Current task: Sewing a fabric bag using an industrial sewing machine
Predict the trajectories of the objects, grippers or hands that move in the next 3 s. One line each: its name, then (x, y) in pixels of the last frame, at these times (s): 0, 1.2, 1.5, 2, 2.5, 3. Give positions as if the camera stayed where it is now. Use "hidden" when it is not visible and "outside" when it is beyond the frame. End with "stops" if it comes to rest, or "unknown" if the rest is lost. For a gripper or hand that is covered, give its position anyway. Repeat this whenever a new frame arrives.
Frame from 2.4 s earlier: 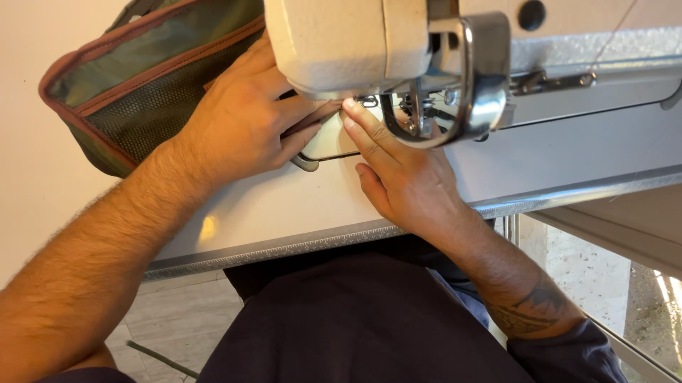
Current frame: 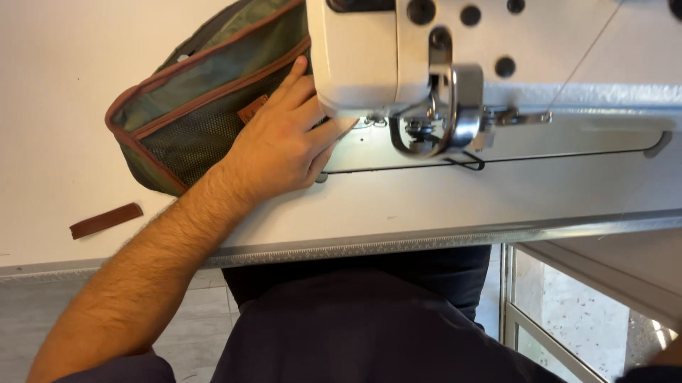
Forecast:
olive green fabric bag with brown trim and mesh pocket: (222, 101) (220, 102) (220, 98) (221, 120) (209, 131) (210, 133)

